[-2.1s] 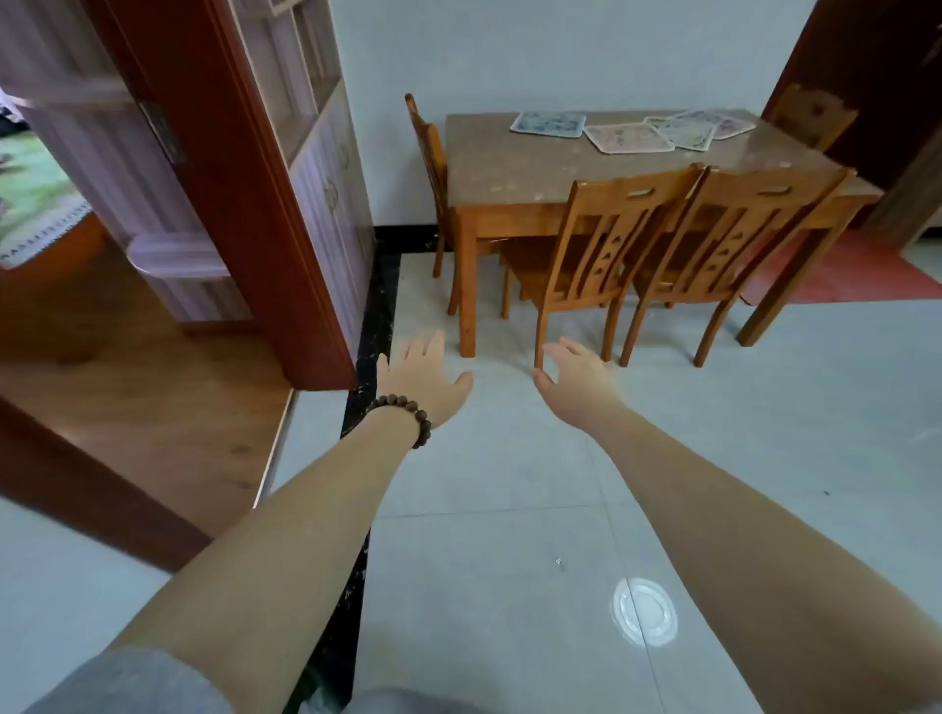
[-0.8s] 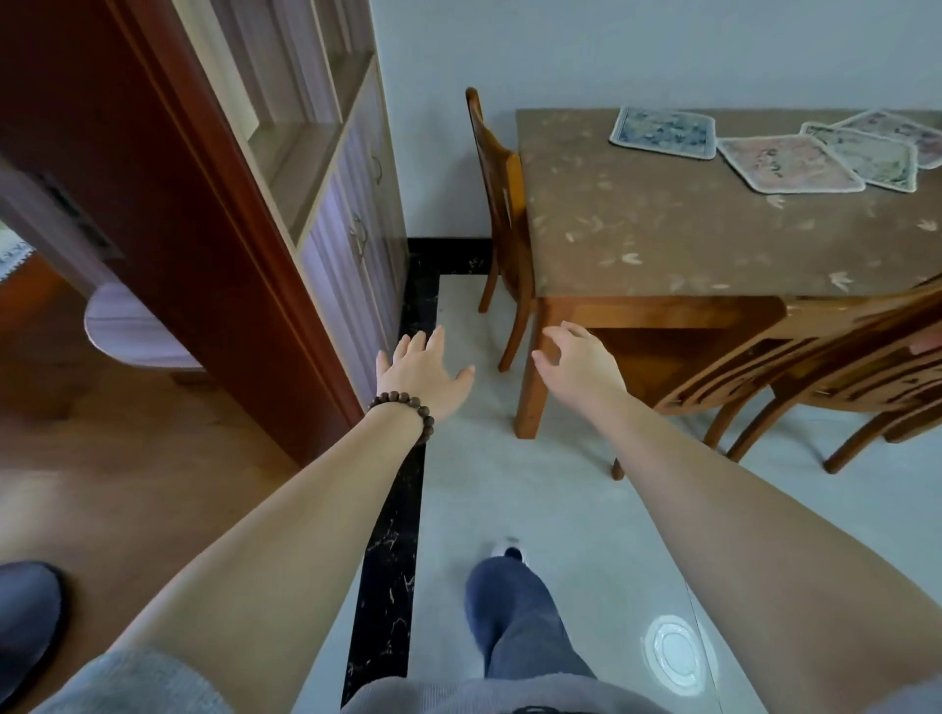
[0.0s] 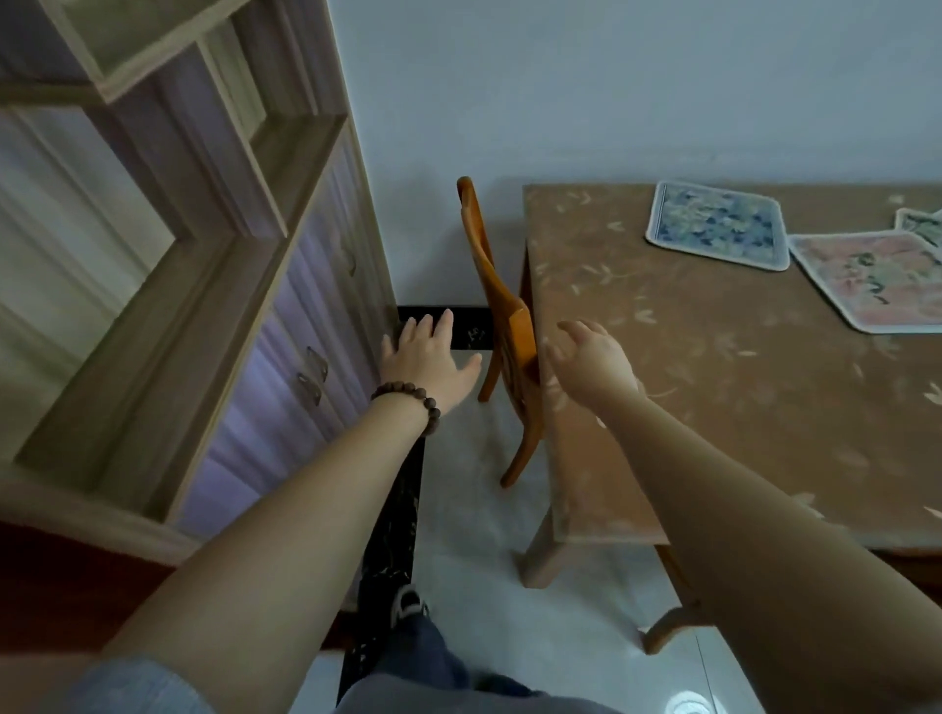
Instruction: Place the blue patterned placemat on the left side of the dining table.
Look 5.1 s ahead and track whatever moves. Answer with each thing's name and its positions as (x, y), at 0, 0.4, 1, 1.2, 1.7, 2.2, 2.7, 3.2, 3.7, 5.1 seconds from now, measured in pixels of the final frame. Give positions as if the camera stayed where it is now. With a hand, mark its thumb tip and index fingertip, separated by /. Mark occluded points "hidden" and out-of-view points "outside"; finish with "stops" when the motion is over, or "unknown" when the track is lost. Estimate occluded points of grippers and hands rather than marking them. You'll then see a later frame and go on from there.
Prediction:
blue floral placemat: (717, 224) (717, 224) (717, 224) (717, 224) (717, 224) (717, 224) (717, 224) (710, 217) (698, 217) (586, 300)
left hand: (476, 351)/(444, 306) (495, 250)/(478, 217) (522, 198)/(521, 174) (540, 197)/(543, 175) (607, 182)/(621, 164) (626, 191)/(645, 178) (636, 226)/(663, 213) (649, 233)/(676, 224) (652, 230)/(670, 235) (610, 255)/(643, 243)
right hand: (553, 343)/(555, 338) (560, 266)/(573, 256) (573, 217)/(592, 215) (588, 212)/(605, 210) (641, 212)/(662, 217) (649, 217)/(666, 224) (643, 227)/(668, 234) (651, 229)/(658, 237) (659, 238)/(661, 245) (671, 311)/(701, 305)

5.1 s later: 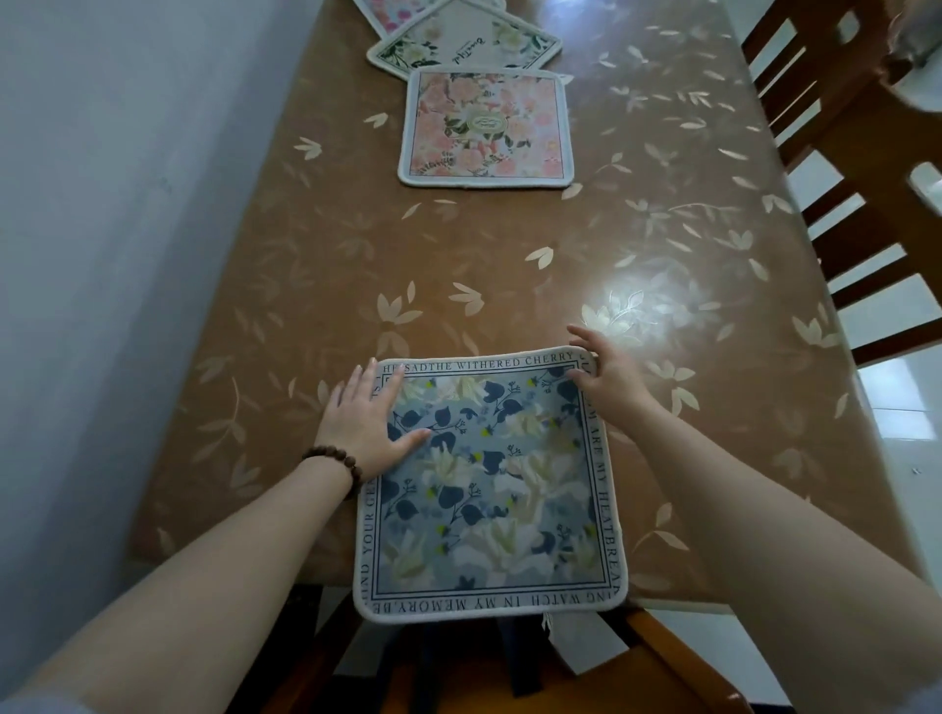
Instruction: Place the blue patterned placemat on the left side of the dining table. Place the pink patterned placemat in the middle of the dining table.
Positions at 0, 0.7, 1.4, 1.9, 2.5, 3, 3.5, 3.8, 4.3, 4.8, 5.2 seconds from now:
blue floral placemat: (487, 478) (486, 474) (491, 443) (488, 448) (485, 455) (484, 456) (492, 452) stops
left hand: (430, 427)/(399, 362) (423, 537)/(390, 442) (427, 504)/(399, 413) (429, 591)/(402, 472) (419, 592)/(396, 481) (421, 590)/(393, 483) (481, 527)/(446, 449) (581, 503)/(557, 430) (754, 523)/(728, 448) outside/(933, 411) outside
right hand: (570, 372)/(566, 331) (563, 499)/(581, 429) (561, 487)/(589, 420) (530, 568)/(578, 463) (535, 592)/(573, 480) (533, 592)/(576, 480) (572, 533)/(626, 465) (673, 526)/(726, 477) (896, 592)/(941, 564) outside outside

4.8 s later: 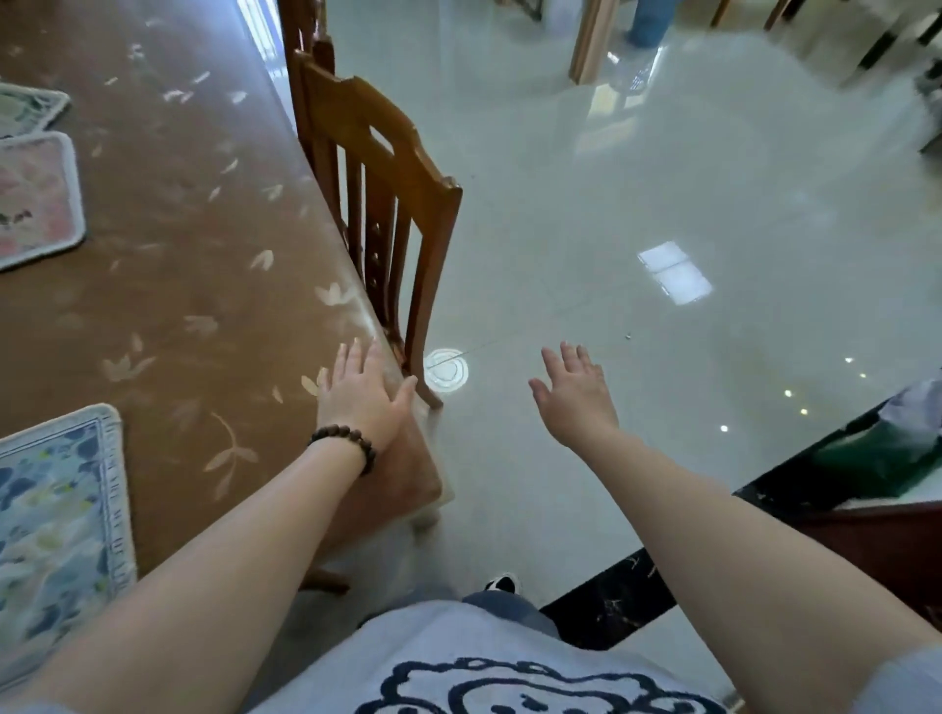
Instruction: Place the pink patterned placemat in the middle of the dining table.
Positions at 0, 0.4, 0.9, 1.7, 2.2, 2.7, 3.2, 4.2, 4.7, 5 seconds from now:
pink floral placemat: (18, 202) (18, 202) (18, 202) (18, 202) (18, 202) (18, 202) outside (14, 238) (92, 272) (157, 270)
left hand: (407, 373)/(372, 334) (428, 264)/(385, 236) (415, 133)/(366, 124) (303, 127)/(252, 144) (256, 121)/(208, 144) (156, 131)/(105, 154) (92, 180)/(38, 206) (94, 211)/(67, 247) (183, 246)/(147, 285) (253, 248)/(223, 285)
right hand: (537, 375)/(550, 344) (536, 261)/(540, 237) (492, 121)/(483, 98) (312, 59)/(283, 49) (255, 77)/(220, 77) (156, 96)/(121, 95) (89, 141)/(59, 141) (89, 162)/(57, 160) (163, 190)/(131, 189) (234, 191)/(196, 187)

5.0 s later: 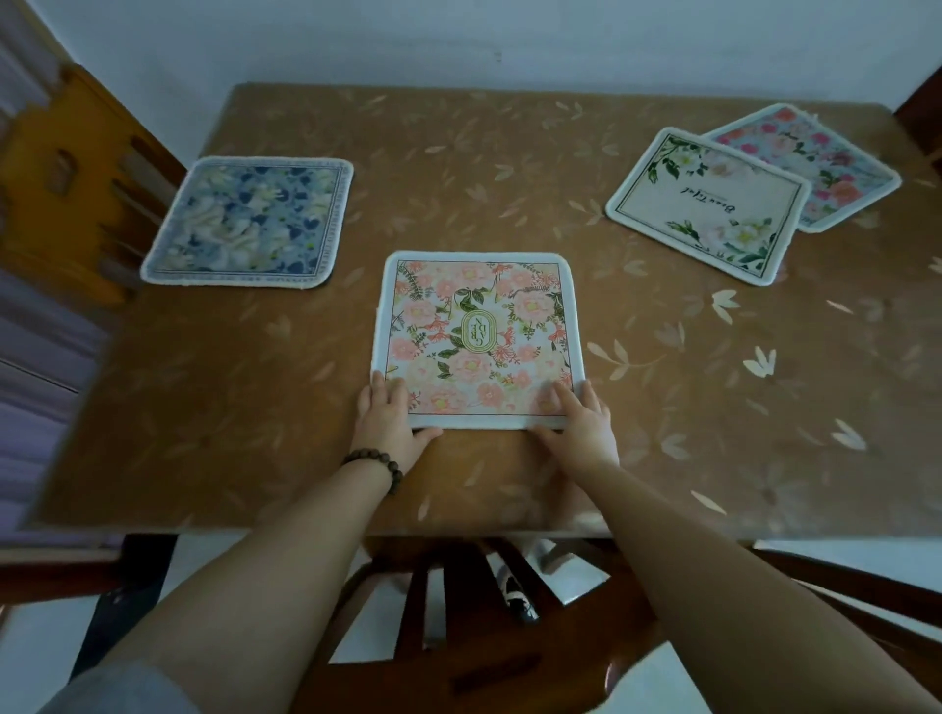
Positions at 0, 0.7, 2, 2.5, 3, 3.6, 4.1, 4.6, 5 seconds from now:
pink floral placemat: (478, 333) (453, 378) (469, 349) (470, 349) (456, 350) (458, 374) (461, 374) (463, 373) (462, 388)
left hand: (439, 423)/(403, 383) (413, 490)/(361, 419) (398, 373)/(375, 320) (389, 338)/(378, 298) (364, 408)/(357, 367) (389, 470)/(394, 422) (388, 364)/(374, 306) (360, 426)/(347, 383) (393, 488)/(352, 413)
right hand: (534, 423)/(551, 383) (501, 484)/(550, 421) (491, 429)/(557, 399) (463, 423)/(528, 402) (498, 393)/(534, 359) (509, 365)/(539, 337) (472, 448)/(540, 430) (518, 390)/(557, 363) (493, 443)/(565, 392)

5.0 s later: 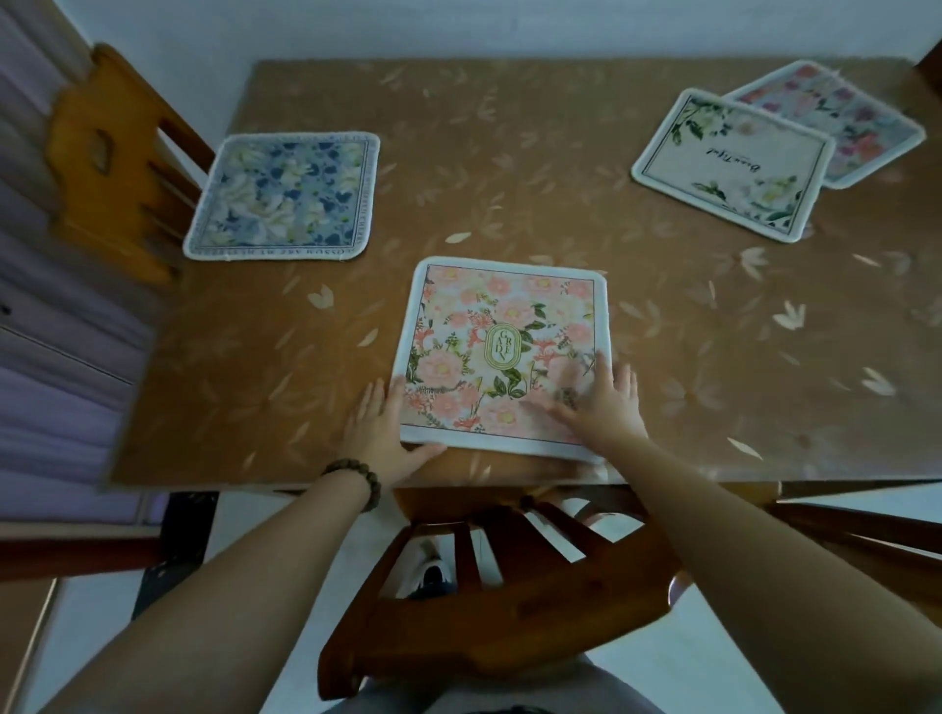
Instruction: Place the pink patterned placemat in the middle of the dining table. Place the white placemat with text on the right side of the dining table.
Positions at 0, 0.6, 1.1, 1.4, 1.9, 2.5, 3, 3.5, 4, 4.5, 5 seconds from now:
pink floral placemat: (503, 349) (502, 357) (504, 361) (504, 368) stops
left hand: (445, 443)/(400, 375) (462, 475)/(406, 391) (457, 475)/(409, 397) (453, 473)/(407, 411) (459, 476)/(403, 408) (530, 378)/(485, 336) (689, 419)/(645, 365) (853, 467)/(807, 381) outside/(889, 356) (888, 367)/(831, 314) (796, 297)/(753, 259)
right hand: (538, 398)/(603, 349) (546, 465)/(601, 375) (548, 474)/(598, 385) (562, 472)/(602, 385) (557, 472)/(620, 393) (670, 369)/(713, 325) (839, 465)/(909, 422) outside outside outside (869, 286)/(872, 251)

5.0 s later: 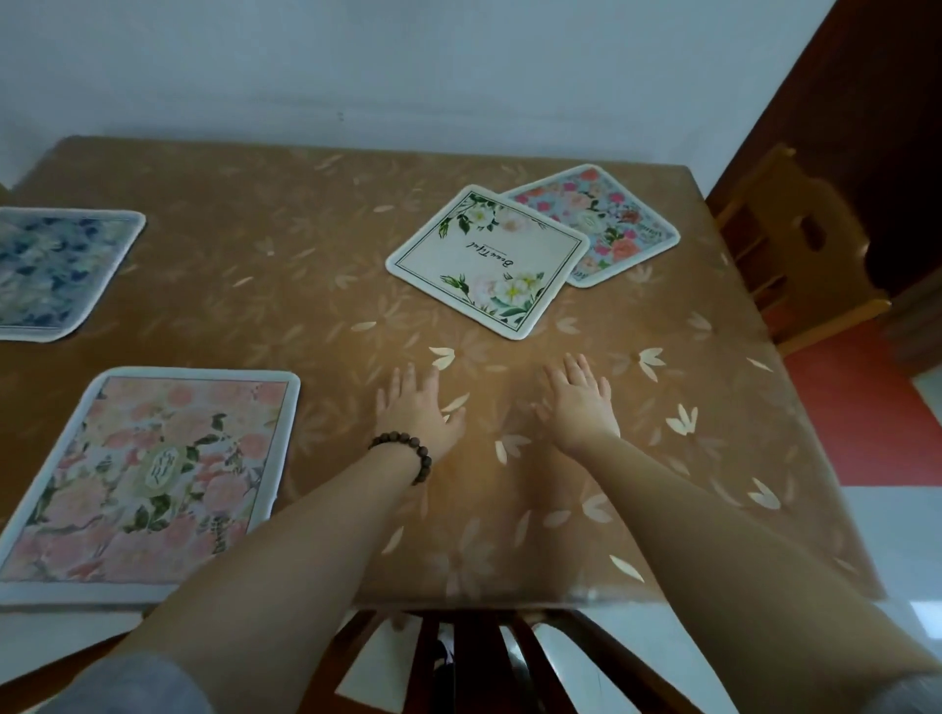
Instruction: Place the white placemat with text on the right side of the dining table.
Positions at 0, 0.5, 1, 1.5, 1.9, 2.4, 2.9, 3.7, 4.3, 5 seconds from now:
white placemat with text and flowers: (489, 258) (489, 257) (490, 263) (487, 351) (485, 408) (493, 452) (482, 445) (505, 412) (498, 416) (497, 412)
left hand: (459, 404)/(432, 362) (486, 340)/(476, 305) (489, 334)/(489, 314) (483, 438)/(489, 421) (476, 515)/(480, 500) (505, 592)/(470, 524) (560, 579)/(488, 509) (389, 467)/(407, 438) (548, 537)/(474, 487) (476, 499)/(412, 444)
right hand: (532, 396)/(549, 359) (504, 333)/(517, 305) (526, 336)/(516, 324) (524, 451)/(513, 432) (525, 530)/(515, 511) (518, 589)/(522, 544) (562, 458)/(568, 405) (523, 571)/(535, 525) (573, 408)/(586, 369) (569, 468)/(596, 425)

